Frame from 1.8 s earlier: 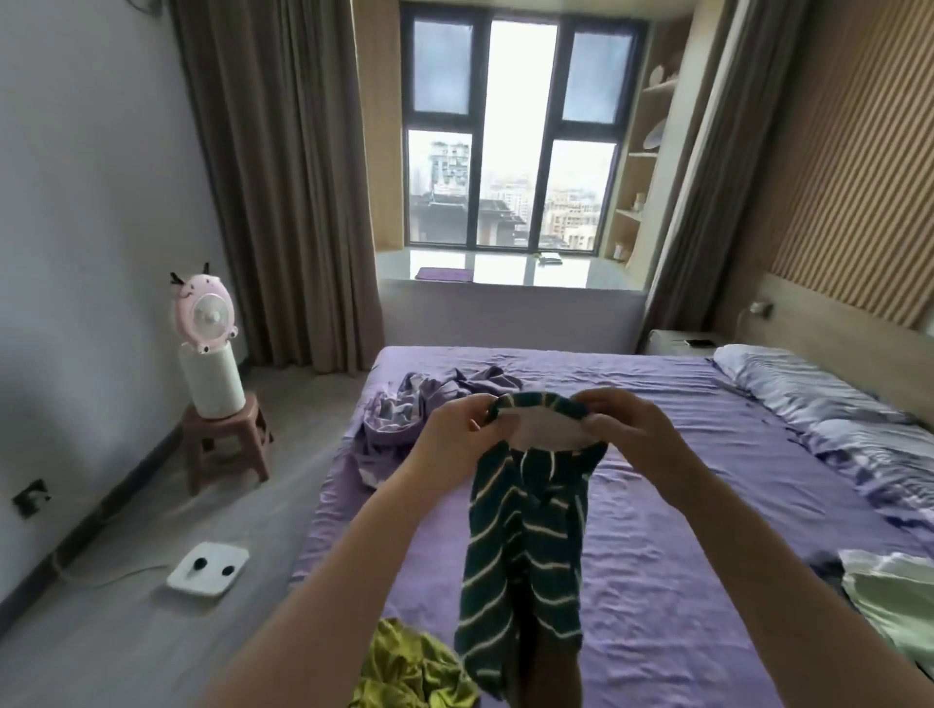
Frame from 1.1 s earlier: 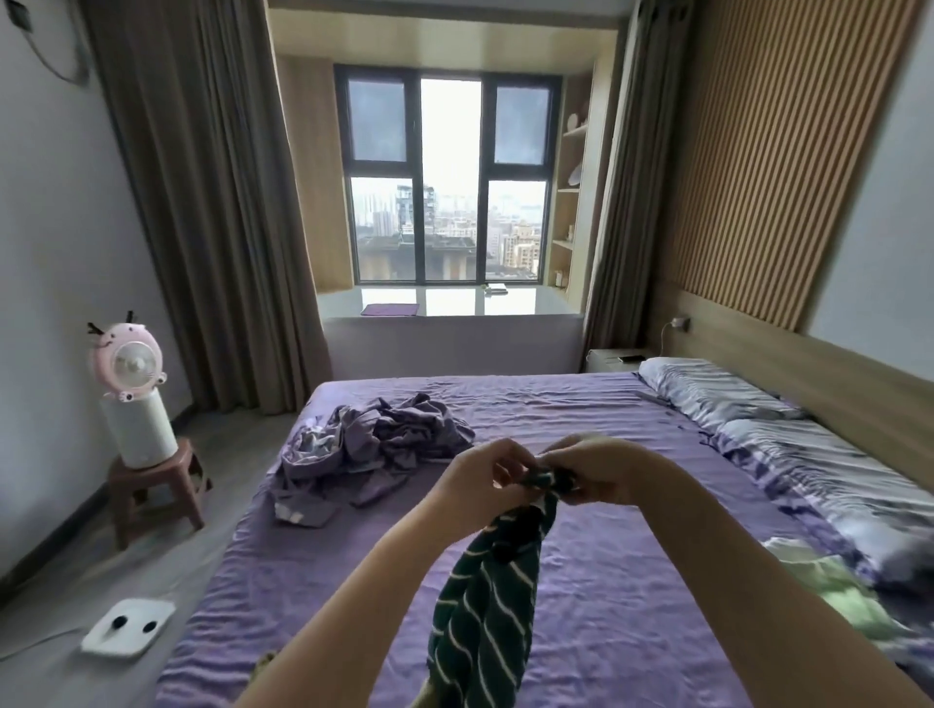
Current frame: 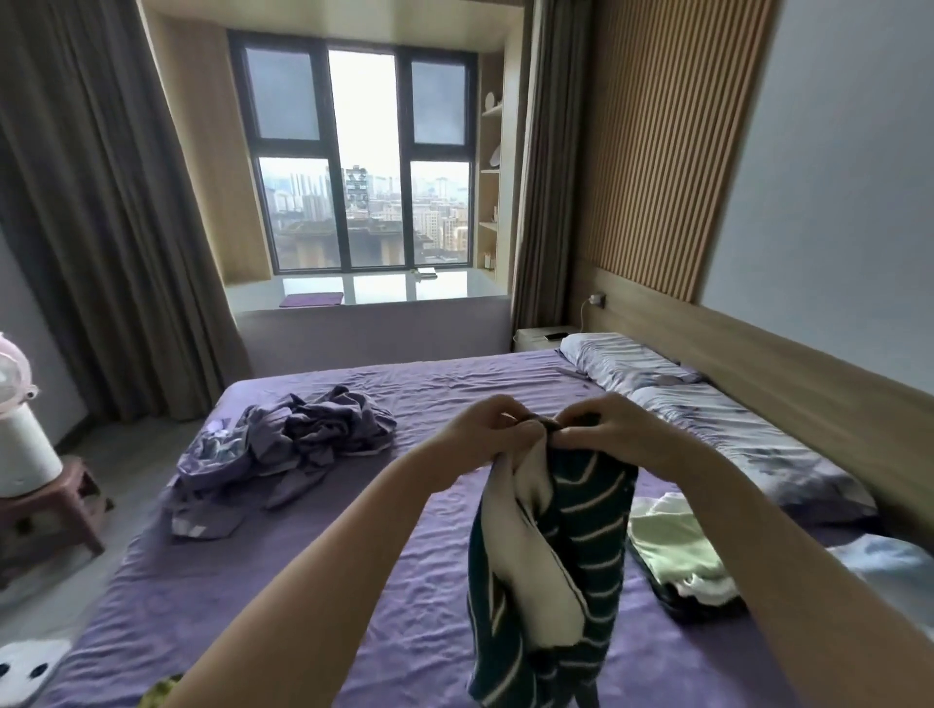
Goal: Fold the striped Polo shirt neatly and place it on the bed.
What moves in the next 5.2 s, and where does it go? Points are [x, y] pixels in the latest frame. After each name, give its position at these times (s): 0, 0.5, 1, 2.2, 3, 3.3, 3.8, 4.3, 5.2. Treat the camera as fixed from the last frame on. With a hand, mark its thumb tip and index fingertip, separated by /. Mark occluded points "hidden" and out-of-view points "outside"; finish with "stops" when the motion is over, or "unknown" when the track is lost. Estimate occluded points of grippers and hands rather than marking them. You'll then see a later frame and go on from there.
green striped polo shirt: [549, 562] [501, 557] [545, 568] [570, 584] outside outside outside outside outside
left hand: [539, 429]/[533, 427] [457, 482]/[455, 477] [475, 507]/[473, 515] [468, 523]/[479, 520] [460, 655]/[455, 657] outside [426, 656]/[426, 657] [490, 657]/[473, 645] [448, 691]/[429, 671]
right hand: [546, 438]/[543, 437] [569, 408]/[567, 413] [617, 420]/[615, 428] [611, 544]/[592, 523] [596, 616]/[579, 607] [564, 680]/[560, 684] [558, 628]/[556, 622] [498, 649]/[509, 644] [459, 636]/[462, 610]

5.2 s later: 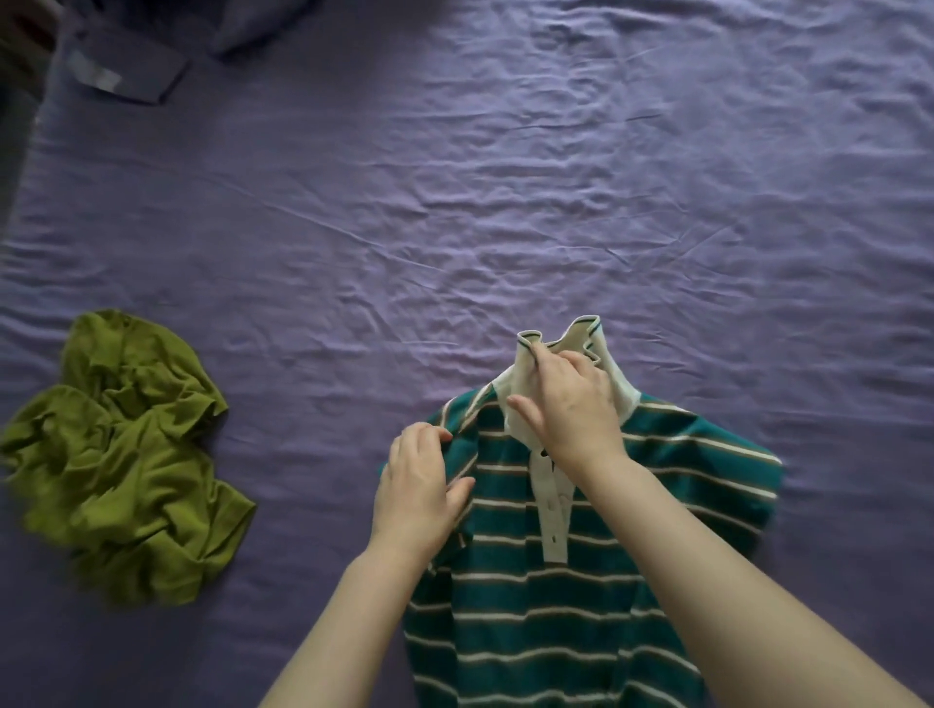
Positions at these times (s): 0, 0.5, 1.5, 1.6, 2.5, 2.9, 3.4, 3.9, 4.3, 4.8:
green striped polo shirt: [562, 547] [540, 528] [579, 529] [577, 524] [564, 555] stops
left hand: [471, 468]/[447, 428] [387, 389]/[385, 368] [615, 334]/[617, 307] [618, 318]/[624, 292] [547, 498]/[555, 475] [558, 491]/[565, 485] [553, 506]/[552, 494] [566, 491]/[555, 481] [554, 490]/[557, 473] [557, 484]/[555, 463]
right hand: [511, 393]/[530, 346] [507, 333]/[505, 329] [717, 402]/[738, 427] [708, 393]/[734, 414] [561, 496]/[558, 488] [566, 491]/[557, 484] [565, 489]/[568, 480] [563, 503]/[562, 485] [567, 492]/[560, 480] [562, 490]/[555, 487]

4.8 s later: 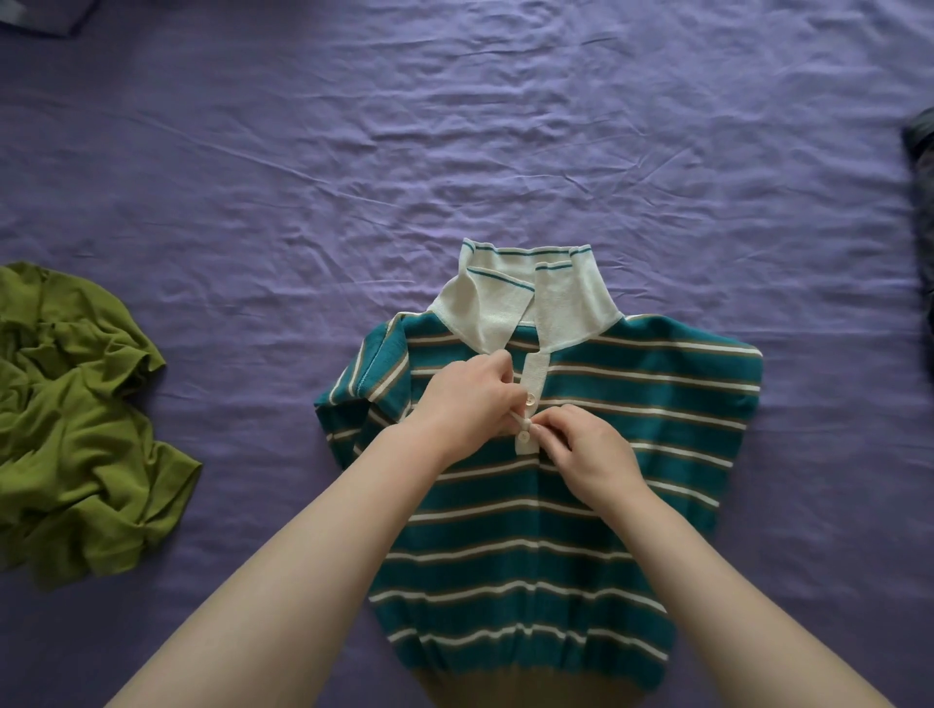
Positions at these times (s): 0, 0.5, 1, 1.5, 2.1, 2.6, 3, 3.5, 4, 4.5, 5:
green striped polo shirt: [528, 489] [527, 487] [527, 484] [529, 483] [527, 484] [525, 486] [527, 486] [529, 484] [530, 483] [529, 482] [524, 468]
left hand: [524, 415]/[522, 397] [515, 392]/[507, 377] [522, 383]/[521, 377] [511, 397]/[507, 386] [510, 391]/[504, 390] [521, 386]/[517, 380] [518, 388]/[503, 393] [524, 378]/[523, 372] [525, 381]/[509, 372] [527, 377]/[519, 376] [400, 394]/[422, 341]
right hand: [529, 422]/[523, 422] [524, 392]/[522, 391] [526, 383]/[517, 384] [528, 379]/[517, 377] [527, 402]/[520, 385] [527, 386]/[524, 385] [527, 380]/[520, 384] [529, 393]/[519, 384] [526, 382]/[518, 384] [529, 376]/[528, 382] [487, 308]/[480, 274]

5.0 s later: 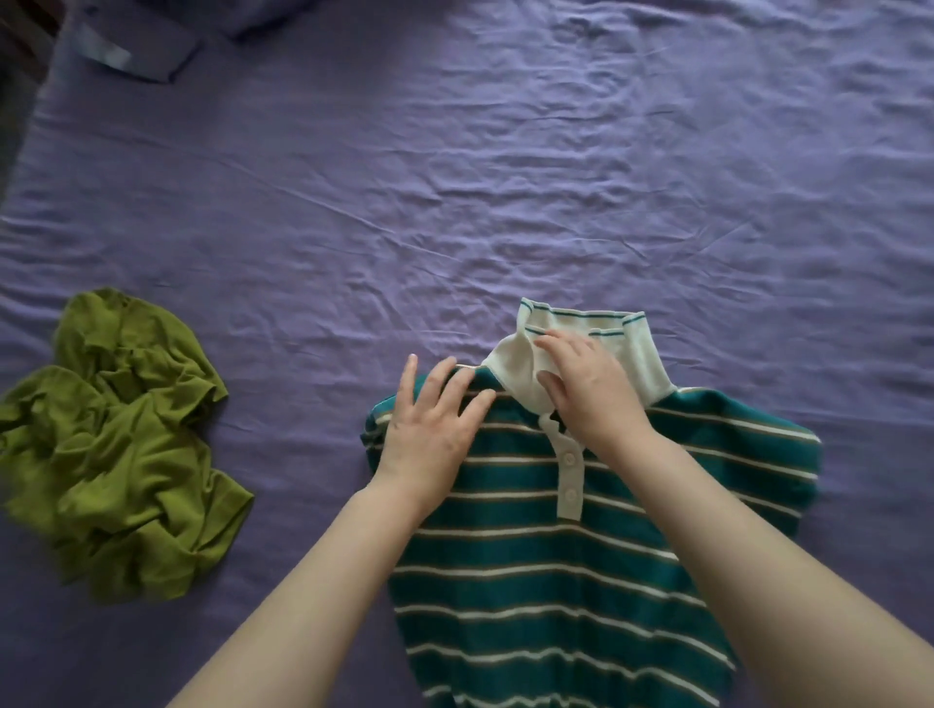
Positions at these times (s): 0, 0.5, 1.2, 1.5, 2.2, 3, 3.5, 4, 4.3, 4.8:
green striped polo shirt: [569, 533] [565, 514] [572, 495] [576, 504] [574, 520] [572, 510] [573, 513] [574, 513] [573, 514] [567, 518]
left hand: [447, 443]/[473, 393] [444, 366]/[447, 315] [515, 320]/[519, 336] [499, 340]/[507, 334] [486, 346]/[473, 329] [506, 306]/[510, 292] [563, 376]/[544, 366] [571, 367]/[562, 360] [504, 387]/[517, 356] [492, 387]/[511, 348]
right hand: [541, 369]/[535, 333] [546, 341]/[551, 343] [624, 301]/[648, 307] [656, 340]/[652, 335] [666, 360]/[668, 347] [652, 336]/[651, 311] [620, 383]/[601, 351] [608, 376]/[597, 357] [615, 420]/[606, 381] [582, 425]/[582, 391]

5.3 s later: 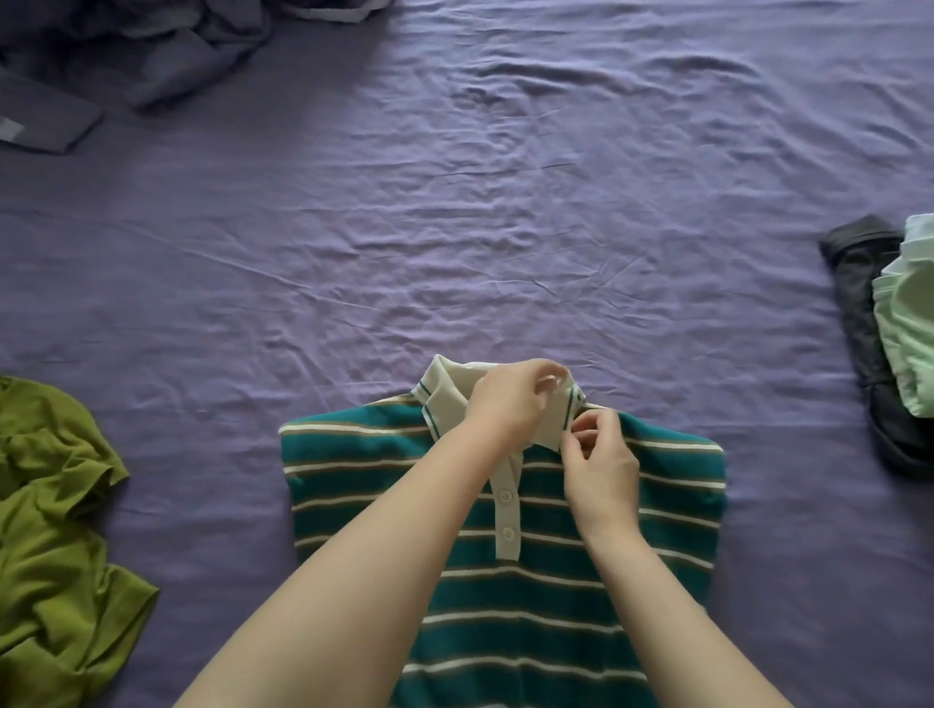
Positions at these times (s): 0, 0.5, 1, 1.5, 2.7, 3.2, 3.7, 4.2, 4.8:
green striped polo shirt: [511, 555] [513, 552] [512, 551] [511, 588] [520, 622] [511, 563] [510, 590] [532, 640] [512, 556]
left hand: [548, 380]/[563, 366] [408, 375]/[419, 367] [397, 440]/[417, 384] [476, 626]/[478, 553] outside [469, 651]/[449, 608] [402, 632]/[388, 644] [389, 645]/[365, 626] [386, 535]/[371, 520]
right hand: [569, 427]/[570, 424] [493, 424]/[492, 416] [480, 464]/[471, 456] [531, 661]/[512, 589] outside [588, 640]/[600, 590] [654, 637]/[645, 627] [739, 647]/[723, 659] [692, 512]/[678, 507]

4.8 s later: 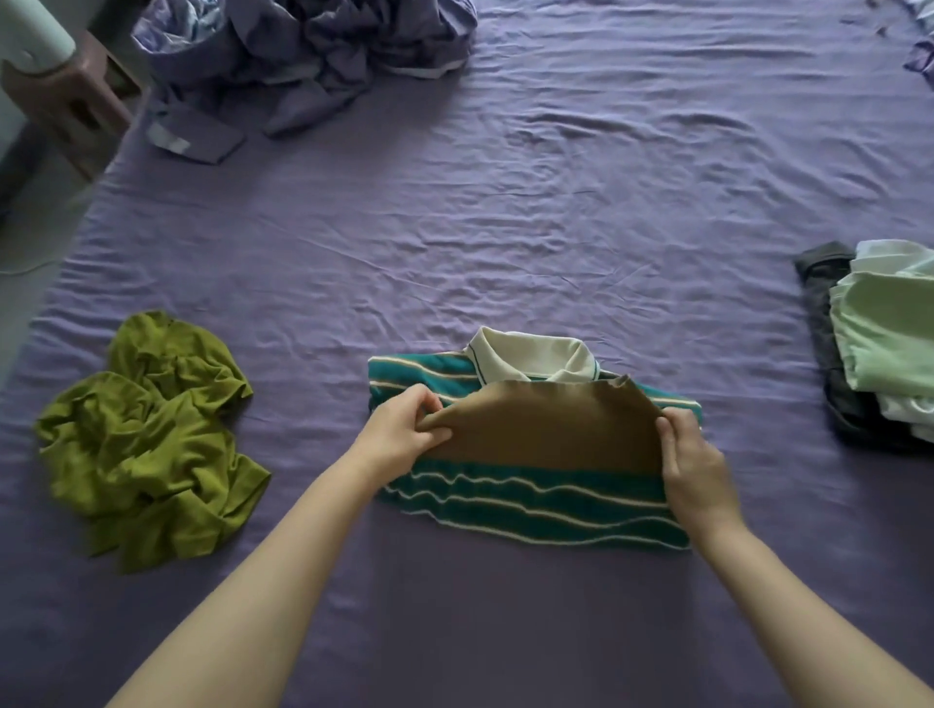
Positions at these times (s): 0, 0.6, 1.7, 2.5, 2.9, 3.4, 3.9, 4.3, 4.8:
green striped polo shirt: [534, 445] [531, 429] [525, 426] [493, 413] [448, 407] [448, 414] [457, 425] [528, 396] [883, 332]
left hand: [447, 426]/[438, 413] [451, 391]/[460, 347] [665, 392]/[626, 399] [468, 359]/[489, 361] [403, 362]/[392, 334] [390, 385]/[366, 358] [417, 372]/[399, 392] [476, 325]/[463, 347] [799, 264]/[778, 287]
right hand: [661, 420]/[654, 423] [627, 396]/[633, 397] [656, 409]/[660, 385] [511, 402]/[495, 365] [399, 406]/[416, 363] [398, 410]/[412, 379] [480, 402]/[517, 400] [562, 359]/[593, 357] outside

